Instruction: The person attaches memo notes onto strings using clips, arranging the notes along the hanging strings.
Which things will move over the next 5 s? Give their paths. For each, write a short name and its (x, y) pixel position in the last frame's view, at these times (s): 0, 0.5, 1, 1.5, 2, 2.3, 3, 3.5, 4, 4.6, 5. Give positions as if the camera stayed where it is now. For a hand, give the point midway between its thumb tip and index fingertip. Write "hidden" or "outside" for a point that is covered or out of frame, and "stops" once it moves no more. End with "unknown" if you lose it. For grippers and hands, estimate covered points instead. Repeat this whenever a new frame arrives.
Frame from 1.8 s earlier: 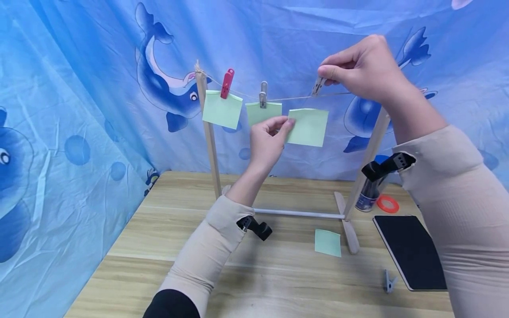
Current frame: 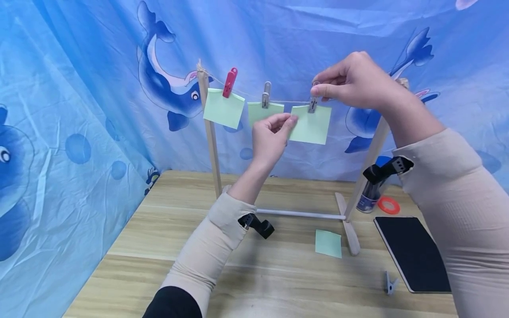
gray plastic clip: (390, 284) (390, 284) (390, 284) (390, 284) (390, 284) (390, 284) (390, 284) (390, 284) (390, 284) (389, 276) (385, 274)
left hand: (293, 115) (293, 115) (294, 123) (298, 143) (297, 164) (297, 180) (303, 210) (307, 221) (315, 230) (319, 242) (316, 238)
right hand: (309, 88) (308, 88) (306, 90) (325, 66) (364, 88) (364, 147) (359, 222) (370, 247) (372, 268) (375, 272) (381, 277)

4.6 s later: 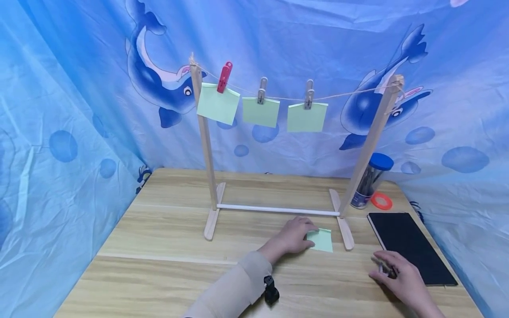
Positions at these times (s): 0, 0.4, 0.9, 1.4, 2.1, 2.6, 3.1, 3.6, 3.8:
light green memo note: (320, 240) (317, 239) (315, 238) (312, 224) (327, 185) (343, 161) (352, 143) (359, 133) (360, 129)
gray plastic clip: (385, 273) (381, 270) (379, 264) (380, 248) (387, 205) (393, 167) (402, 117) (391, 77) (385, 73)
left hand: (314, 239) (311, 235) (306, 235) (298, 223) (314, 177) (326, 152) (335, 135) (339, 125) (339, 123)
right hand: (369, 267) (375, 273) (364, 265) (370, 244) (380, 207) (393, 163) (405, 109) (395, 62) (387, 55)

